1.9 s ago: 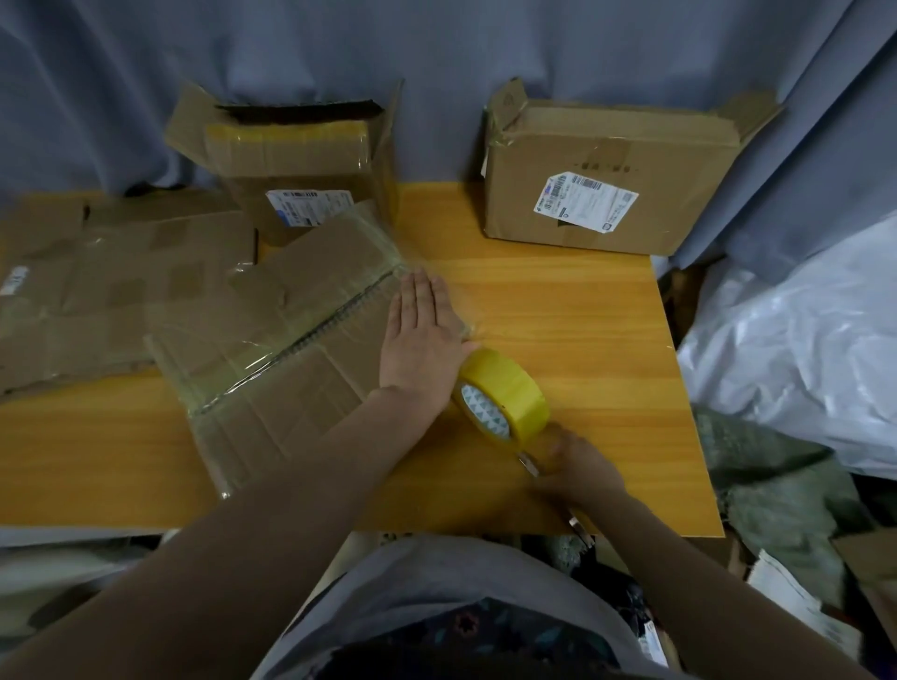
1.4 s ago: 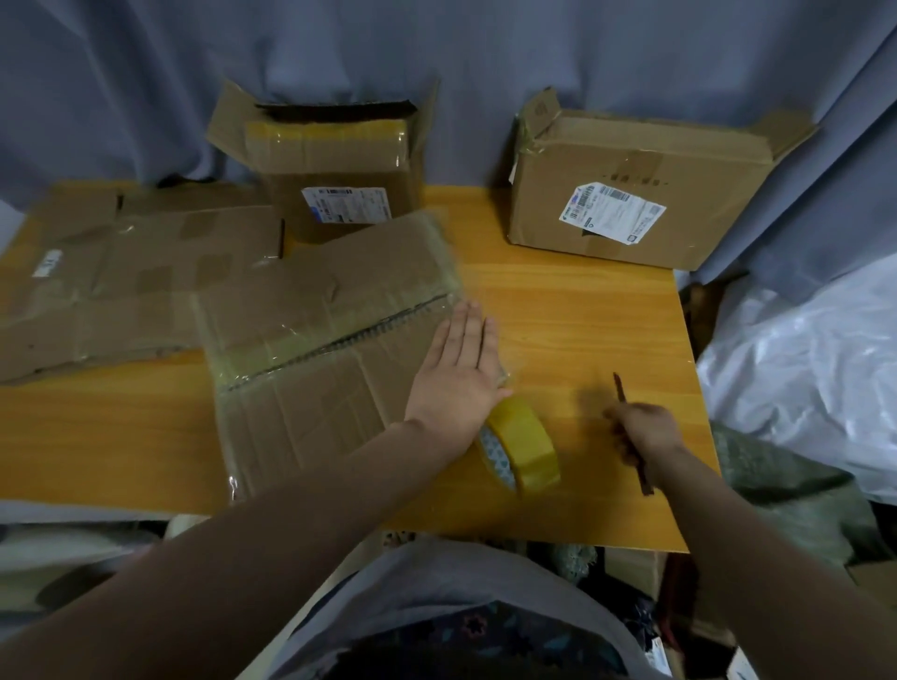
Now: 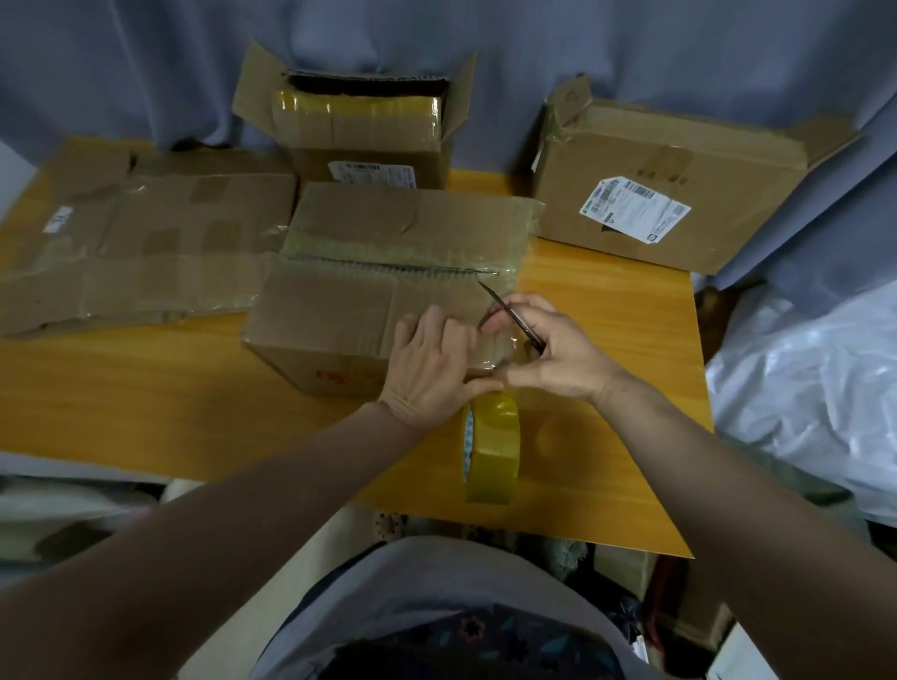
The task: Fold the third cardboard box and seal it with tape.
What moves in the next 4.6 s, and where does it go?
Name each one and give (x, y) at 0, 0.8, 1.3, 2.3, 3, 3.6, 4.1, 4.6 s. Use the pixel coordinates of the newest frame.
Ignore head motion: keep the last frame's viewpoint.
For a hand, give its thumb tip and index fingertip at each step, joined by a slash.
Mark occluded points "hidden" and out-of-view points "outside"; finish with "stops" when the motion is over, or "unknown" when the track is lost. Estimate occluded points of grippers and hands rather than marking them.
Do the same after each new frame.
brown cardboard box with red print: (392, 287) (399, 298) (398, 305) (398, 305) (397, 302) (397, 301) (394, 293) (394, 293)
yellowish packing tape roll: (491, 446) (474, 489) (498, 478) (486, 474) (485, 477) (444, 516) (557, 478) (622, 423)
slim metal utility knife: (516, 321) (513, 350) (565, 348) (550, 449) hidden hidden (625, 459) (625, 459)
left hand: (512, 374)/(460, 338) (491, 417)/(458, 417) (499, 408)/(494, 412) (494, 405)/(488, 410) (496, 403)/(490, 410) (478, 444)/(476, 456) (585, 444)/(582, 431) (655, 386)/(644, 364)
right hand: (494, 379)/(483, 333) (483, 384)/(485, 332) (547, 343)/(542, 319) (544, 438)/(577, 457) (487, 395)/(473, 328) (492, 394)/(475, 325) (608, 385)/(589, 393) (668, 371)/(661, 369)

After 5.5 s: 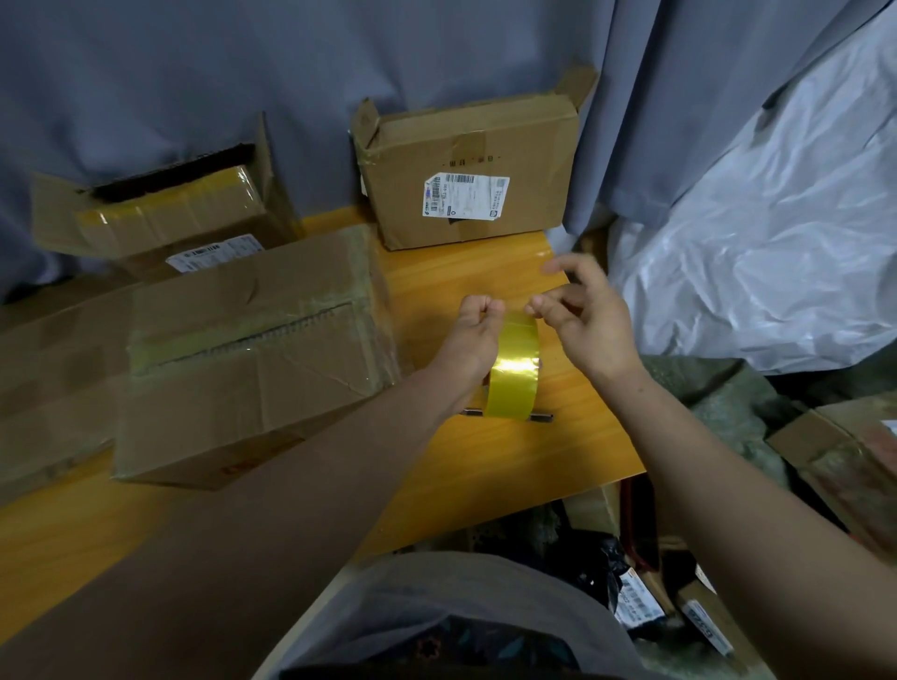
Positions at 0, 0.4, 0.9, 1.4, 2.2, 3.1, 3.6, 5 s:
brown cardboard box with red print: (255, 355) (255, 355) (255, 355) (255, 355) (260, 350) (268, 351) (271, 341) (239, 382)
yellowish packing tape roll: (513, 367) (509, 368) (507, 366) (506, 367) (524, 324) (527, 338) stops
left hand: (496, 300)/(499, 315) (515, 307)/(510, 312) (519, 324)/(508, 307) (503, 300)/(503, 312) (399, 319)/(376, 258) (403, 385)/(353, 304) (401, 401)/(379, 310) (238, 548)/(206, 472)
right hand: (530, 299)/(533, 269) (519, 313)/(517, 288) (519, 305)/(517, 295) (507, 317)/(511, 312) (516, 346)/(525, 316) (328, 232)/(343, 235) (365, 225)/(367, 235) (388, 355)/(341, 351)

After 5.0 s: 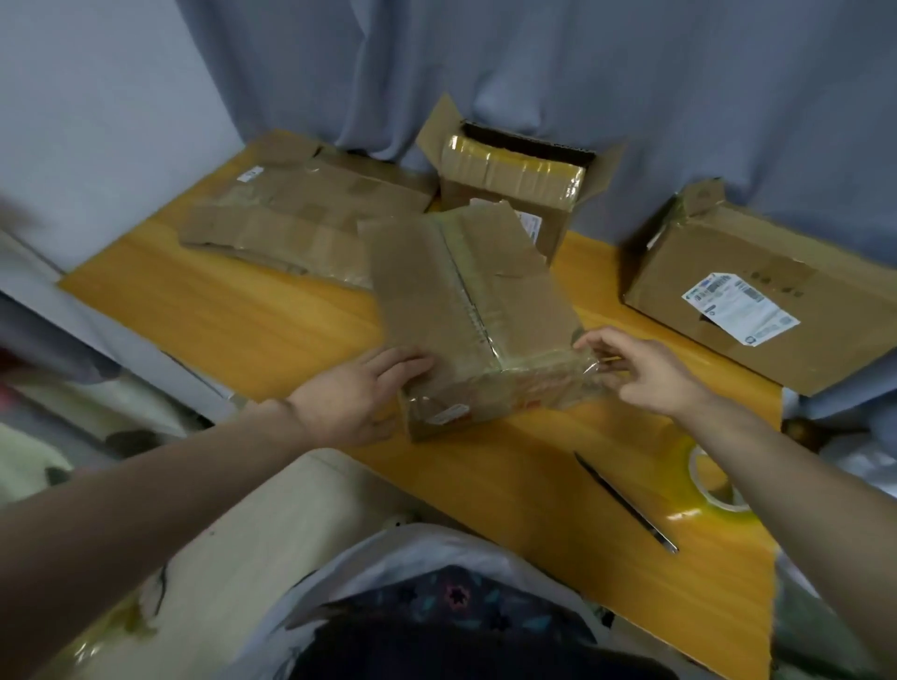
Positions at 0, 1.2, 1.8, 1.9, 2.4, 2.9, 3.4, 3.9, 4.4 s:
left hand: (397, 424)/(428, 358) (427, 405)/(414, 397) (434, 397)/(421, 363) (454, 388)/(431, 346) (488, 379)/(499, 337) (444, 375)/(462, 350) (470, 376)/(487, 344) (450, 376)/(434, 341) (451, 376)/(445, 339)
right hand: (596, 383)/(574, 353) (572, 372)/(594, 354) (577, 390)/(588, 339) (601, 351)/(599, 310) (511, 370)/(511, 336) (555, 365)/(534, 330) (570, 372)/(537, 335) (552, 363)/(577, 314) (595, 343)/(566, 332)

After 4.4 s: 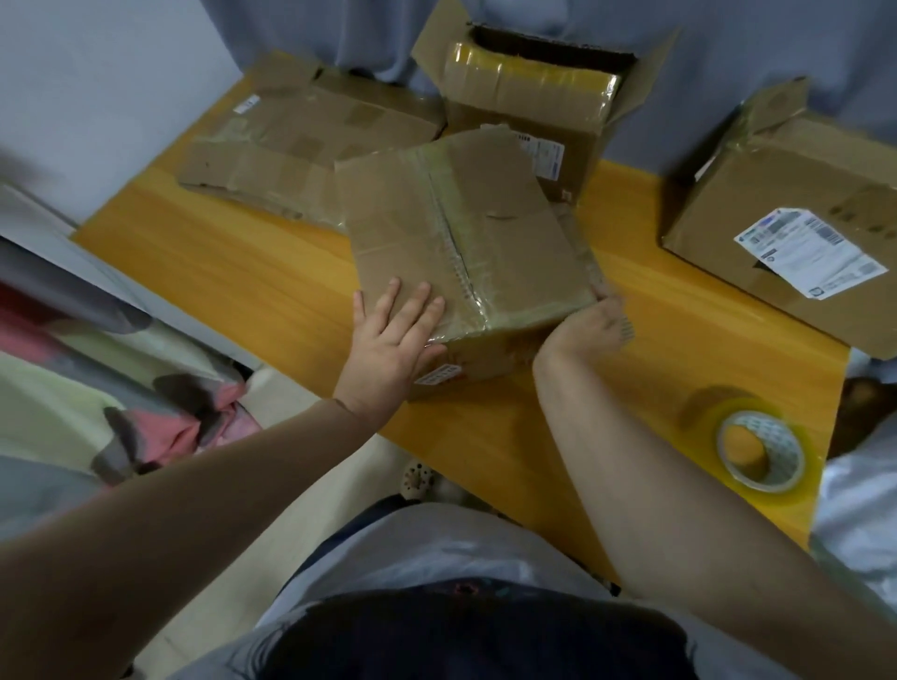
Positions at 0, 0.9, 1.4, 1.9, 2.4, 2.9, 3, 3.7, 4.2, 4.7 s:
brown cardboard box with red print: (465, 252) (455, 251) (455, 248) (452, 254) (477, 279) (469, 283) (476, 282) (457, 294) (484, 243) (494, 228)
left hand: (441, 339)/(436, 298) (447, 344)/(443, 306) (472, 337)/(486, 279) (400, 275)/(330, 256) (380, 174)/(359, 155) (431, 172)/(400, 199) (411, 178)/(382, 200) (421, 241)/(389, 209) (438, 346)/(477, 229) (597, 332)/(625, 252)
right hand: (613, 300)/(579, 288) (576, 264)/(570, 242) (587, 268)/(562, 307) (555, 257)/(557, 261) (610, 260)/(693, 268) (596, 265)/(610, 285) (605, 235)/(624, 257) (525, 307)/(583, 278) (536, 295)/(588, 247) (703, 428)/(723, 405)

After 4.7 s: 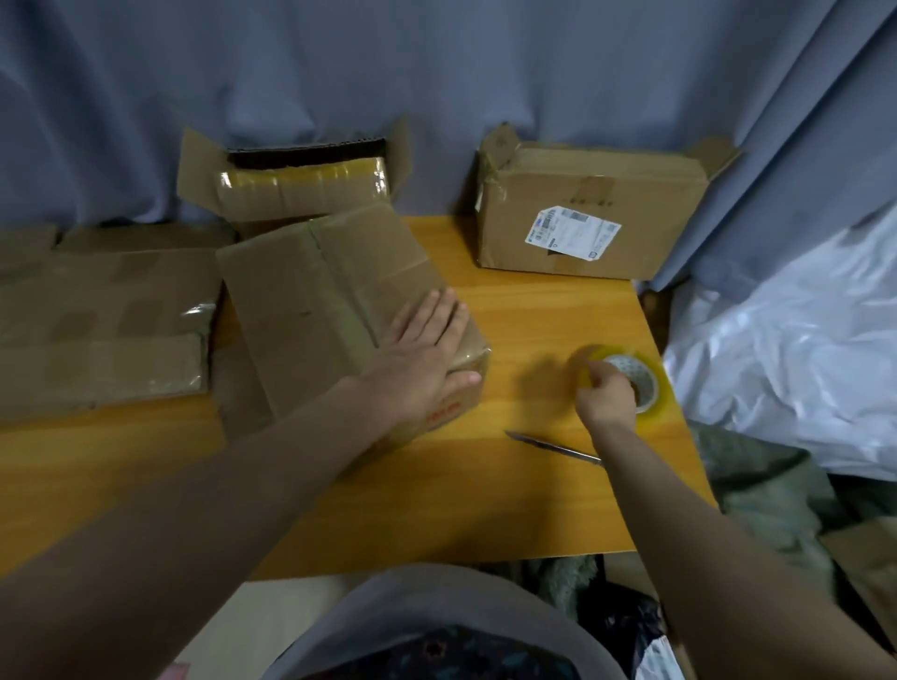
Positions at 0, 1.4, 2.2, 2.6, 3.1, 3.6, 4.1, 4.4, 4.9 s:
brown cardboard box with red print: (348, 325) (353, 357) stops
yellowish packing tape roll: (624, 383) (495, 239) (472, 189) (466, 193) (451, 229) (414, 277) (483, 306) (478, 334) (470, 342)
left hand: (478, 367)/(463, 295) (478, 255)/(490, 221) (457, 223)/(476, 203) (466, 220)/(467, 198) (417, 174)/(422, 168) (323, 224)/(331, 251) (187, 379)/(174, 391) (214, 457)/(213, 465) (217, 468)/(215, 475)
right hand: (585, 391)/(586, 366) (492, 307)/(484, 262) (463, 280)/(471, 247) (466, 259)/(459, 221) (461, 272)/(451, 246) (396, 264)/(404, 268) (405, 266)/(451, 283) (378, 324)/(435, 318) (374, 339)/(427, 325)

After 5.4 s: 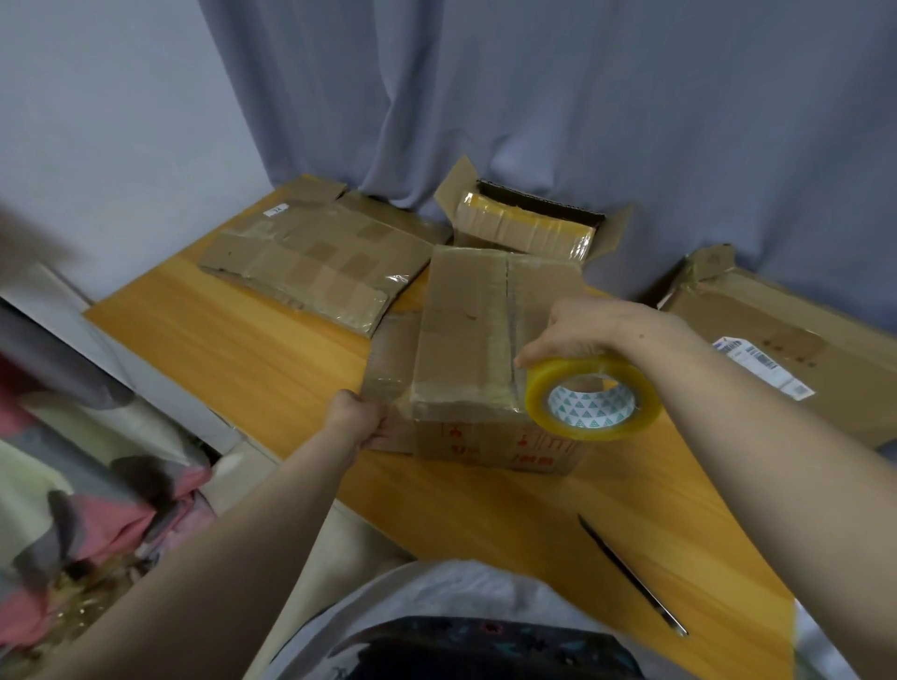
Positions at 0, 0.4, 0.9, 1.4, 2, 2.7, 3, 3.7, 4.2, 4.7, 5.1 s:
brown cardboard box with red print: (491, 358) (495, 357) (506, 357) (514, 354) (519, 353) (509, 345) (503, 345) (490, 337) (490, 340) (511, 341) (508, 338)
yellowish packing tape roll: (591, 395) (589, 397) (609, 388) (712, 455) (685, 475) (657, 474) (657, 471) (617, 464) (614, 468) (584, 517) (523, 527)
left hand: (383, 413)/(383, 418) (407, 360)/(413, 381) (442, 361)/(425, 372) (444, 359)/(428, 372) (438, 359)/(423, 364) (605, 388)/(602, 349) (548, 375)/(531, 329) (442, 358)/(417, 324) (596, 406)/(547, 347) (561, 442)/(542, 372) (521, 447)/(520, 373)
right hand: (510, 360)/(553, 364) (500, 349)/(556, 345) (581, 349)/(593, 374) (623, 406)/(672, 431) (614, 421)/(658, 460) (604, 417)/(628, 442) (592, 413)/(625, 456) (599, 429)/(603, 437) (597, 420)/(594, 435) (561, 447)/(570, 453) (526, 461)/(522, 487)

